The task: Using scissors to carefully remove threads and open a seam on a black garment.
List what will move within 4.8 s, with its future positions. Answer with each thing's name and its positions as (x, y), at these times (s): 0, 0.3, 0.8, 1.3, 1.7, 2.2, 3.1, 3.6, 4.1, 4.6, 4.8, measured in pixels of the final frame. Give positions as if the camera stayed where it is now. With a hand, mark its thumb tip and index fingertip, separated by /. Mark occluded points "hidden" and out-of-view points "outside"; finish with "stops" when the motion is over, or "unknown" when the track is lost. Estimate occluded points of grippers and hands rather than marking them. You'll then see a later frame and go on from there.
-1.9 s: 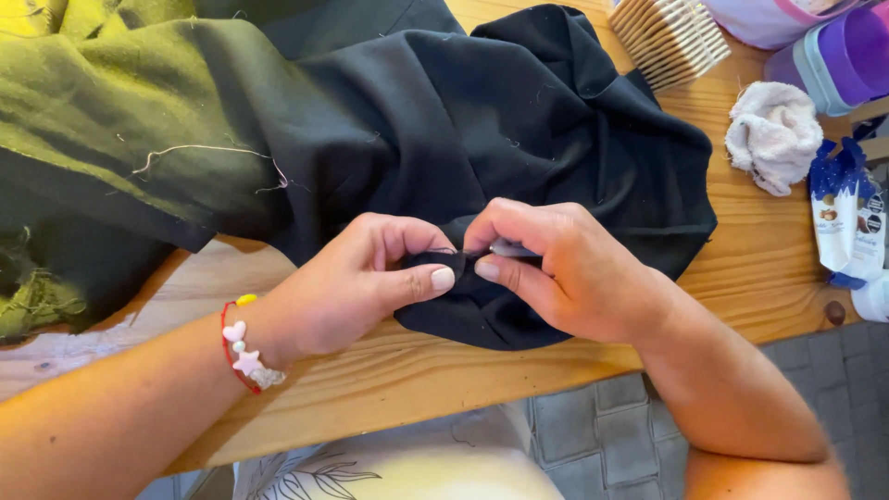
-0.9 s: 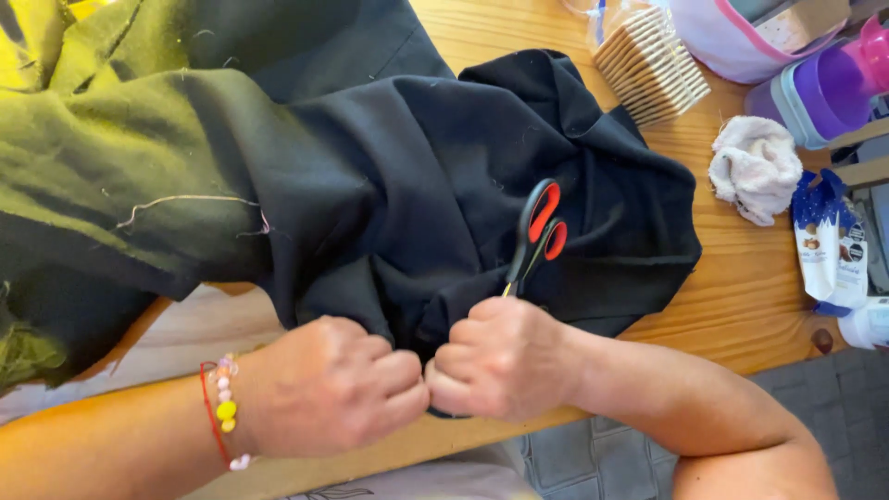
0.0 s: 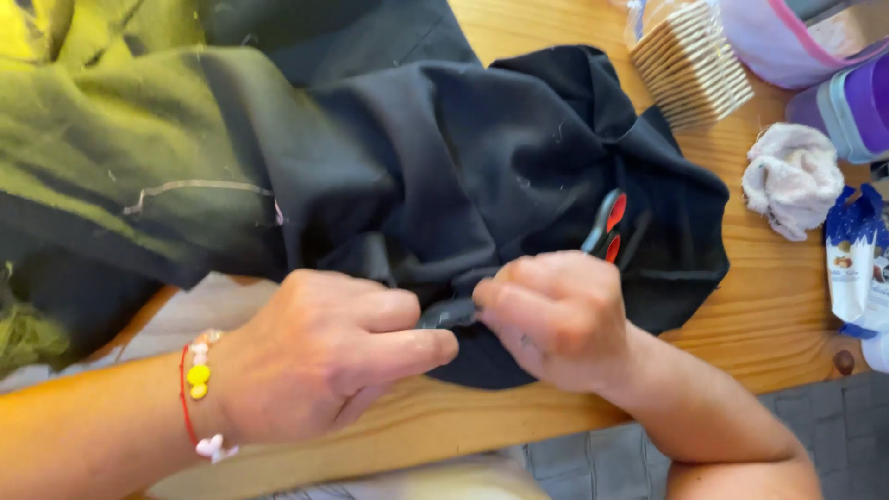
black garment: (424, 206) (426, 205) (412, 209) (414, 206) (411, 206) (409, 209) (400, 212) stops
scissors with black and red handles: (589, 250) (594, 308) (658, 323) (605, 302) (603, 324) (556, 323) (548, 271) (636, 267) (508, 384) stops
left hand: (413, 353)/(447, 350) (424, 315)/(399, 327) (396, 325)/(447, 333) (390, 323)/(430, 317) (385, 283)/(390, 290) (410, 282)/(438, 284) (402, 272)/(348, 308) (405, 293)/(402, 315) (398, 286)/(375, 305) stops
right hand: (484, 303)/(475, 304) (437, 349)/(467, 336) (581, 289)/(574, 202) (452, 290)/(459, 299) (470, 321)/(465, 329) (693, 218)/(630, 253) (572, 351)/(597, 307) (627, 356)/(630, 336) (599, 484)/(545, 465) (598, 472)/(552, 462) (599, 472)/(554, 462)

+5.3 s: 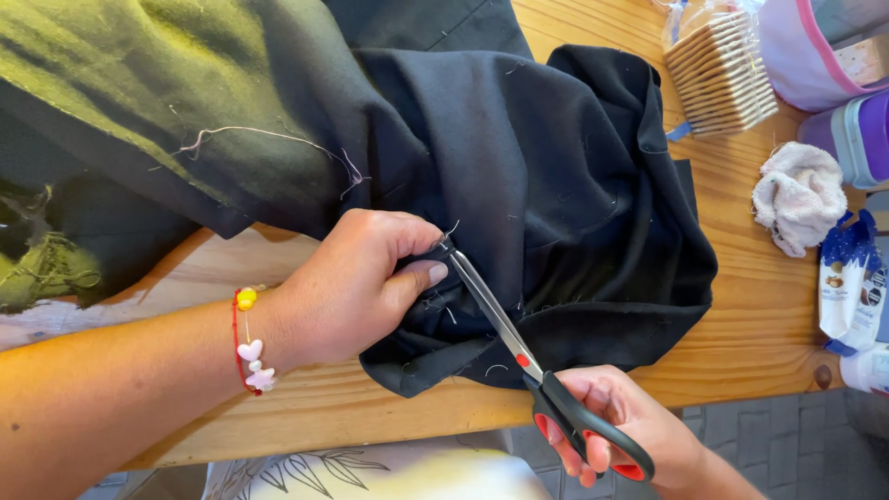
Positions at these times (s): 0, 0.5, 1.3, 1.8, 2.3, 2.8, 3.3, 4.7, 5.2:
scissors with black and red handles: (524, 361) (567, 336) (582, 275) (583, 278) (584, 286) (563, 296) (545, 324) (546, 337) (543, 340)
left hand: (437, 269)/(404, 285) (421, 261)/(422, 277) (442, 261)/(393, 272) (443, 265)/(392, 274) (444, 265)/(398, 274) (439, 255)/(405, 271) stops
right hand: (601, 458)/(557, 441) (597, 431)/(574, 417) (663, 286)/(667, 267) (669, 287)/(671, 271) (665, 306)/(672, 291) (614, 329)/(618, 318) (574, 398)/(583, 390) (630, 417)/(584, 417) (631, 417)/(584, 419)

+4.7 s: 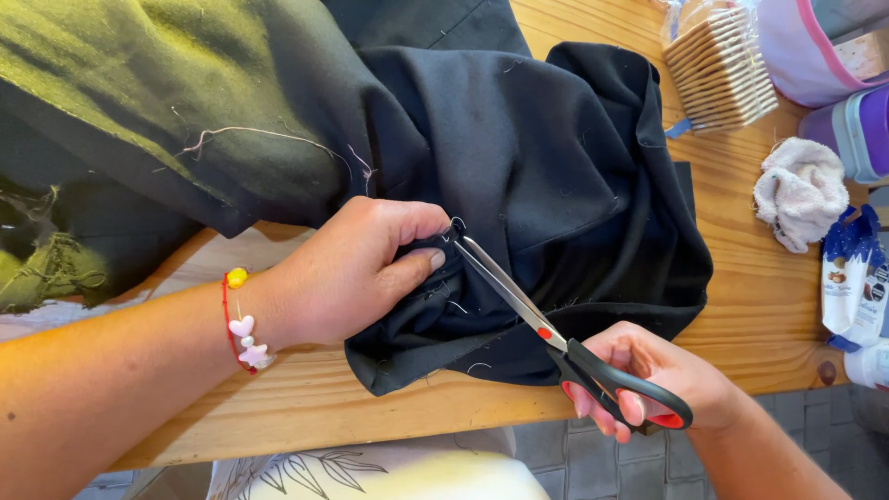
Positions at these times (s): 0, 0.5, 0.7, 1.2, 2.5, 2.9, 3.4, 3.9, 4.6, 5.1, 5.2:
scissors with black and red handles: (546, 333) (543, 336) (536, 332) (580, 212) (573, 173) (573, 173) (573, 173) (533, 141) (629, 280) (621, 284) (620, 286)
left hand: (437, 255)/(411, 268) (436, 255)/(407, 266) (436, 258)/(403, 268) (427, 254)/(459, 267) (454, 274)/(427, 290) (458, 275)/(460, 290) (458, 280)/(461, 277) stops
right hand: (629, 411)/(585, 413) (630, 411)/(584, 415) (589, 429)/(577, 408) (603, 286)/(625, 259) (460, 275)/(461, 278) (471, 268)/(470, 279) (456, 260)/(461, 270) (532, 157)/(532, 128) (513, 276)/(520, 285) (506, 274)/(510, 283) (508, 271)/(499, 265)

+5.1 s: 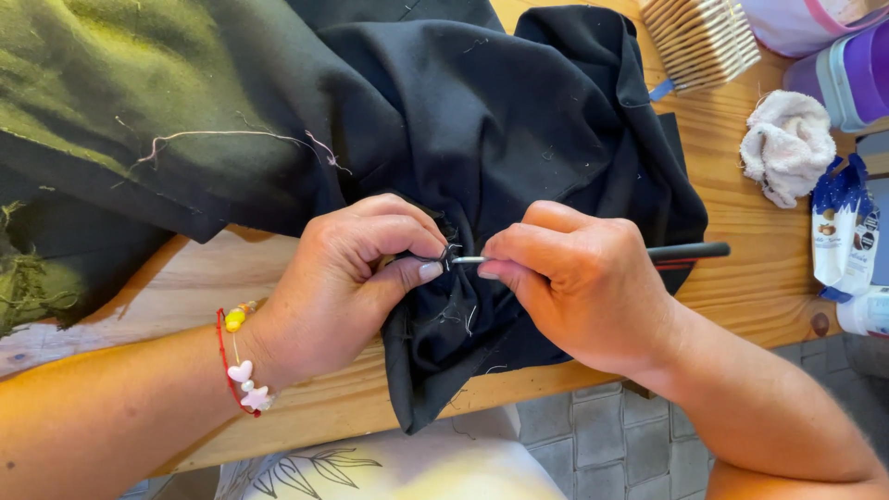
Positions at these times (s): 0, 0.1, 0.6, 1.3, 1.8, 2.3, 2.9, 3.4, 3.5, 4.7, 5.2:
scissors with black and red handles: (604, 256) (604, 258) (598, 238) (601, 258) (605, 261) (618, 268) (622, 279) (606, 260) (605, 246) (536, 251) (529, 245)
left hand: (439, 262)/(442, 268) (438, 261)/(441, 267) (438, 262)/(441, 265) (438, 262)/(441, 268) (444, 274)/(447, 274) (439, 269)/(445, 272) (443, 275)/(446, 278) (443, 274)/(443, 274) (440, 273)/(441, 274) (433, 270)/(458, 278) (447, 265)/(447, 283)
right hand: (488, 255)/(493, 264) (490, 252)/(481, 247) (483, 248)/(485, 251) (482, 254)/(484, 251) (479, 251)/(477, 245) (486, 257)/(489, 263) (476, 262)/(477, 252) (493, 255)/(460, 241) (510, 233)/(487, 212) (479, 269)/(488, 266) (477, 255)/(483, 264)

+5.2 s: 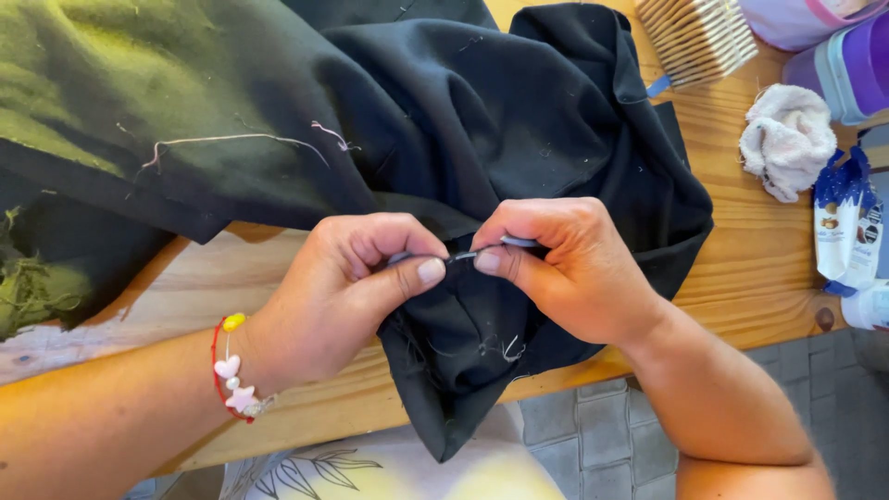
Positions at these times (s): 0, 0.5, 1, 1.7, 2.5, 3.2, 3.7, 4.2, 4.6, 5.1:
black garment: (424, 169) (423, 170) (418, 173) (421, 171) (398, 145) (447, 118) (446, 125) (432, 133) (438, 132) (442, 129)
scissors with black and red handles: (525, 243) (531, 241) (535, 266) (554, 253) (623, 188) (686, 161) (652, 180) (640, 178) stops
left hand: (444, 264)/(444, 282) (443, 273)/(462, 280) (420, 287)/(439, 296) (403, 283)/(428, 292) (453, 278)/(434, 266) (446, 223)/(454, 211) (485, 230)/(490, 237) (476, 208)/(479, 221) (473, 198)/(478, 219) (466, 212)/(483, 224)
right hand: (473, 254)/(480, 263) (475, 241)/(477, 227) (480, 258)/(478, 261) (496, 253)/(500, 259) (476, 232)/(479, 238) (556, 200)/(553, 209) (512, 228)/(525, 225) (516, 213)/(518, 222) (526, 203)/(524, 215) (530, 209)/(531, 221)

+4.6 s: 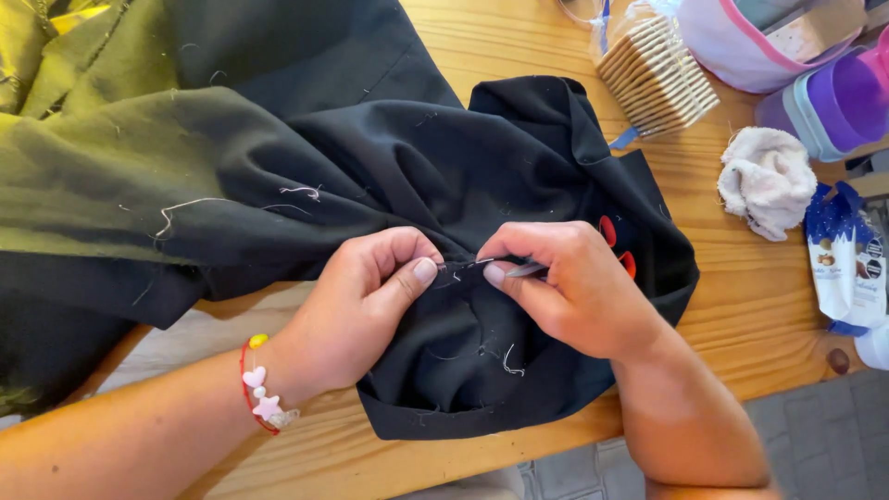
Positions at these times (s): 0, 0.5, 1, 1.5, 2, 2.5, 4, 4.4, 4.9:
scissors with black and red handles: (590, 243) (591, 242) (591, 245) (569, 250) (578, 231) (576, 235) (581, 234) (579, 237) (568, 267)
left hand: (434, 266)/(440, 286) (428, 279)/(447, 291) (461, 287)/(468, 280) (449, 270)/(464, 280) (447, 269)/(444, 302) (446, 270)/(468, 277) (450, 277)/(469, 279) (450, 277)/(469, 276) (446, 269)/(456, 270)
right hand: (486, 270)/(485, 281) (491, 275)/(493, 285) (483, 271)/(492, 287) (482, 250)/(485, 239) (513, 247)/(482, 250) (466, 270)/(464, 270) (465, 272)/(479, 270) (479, 262)/(490, 281) (504, 254)/(506, 257)

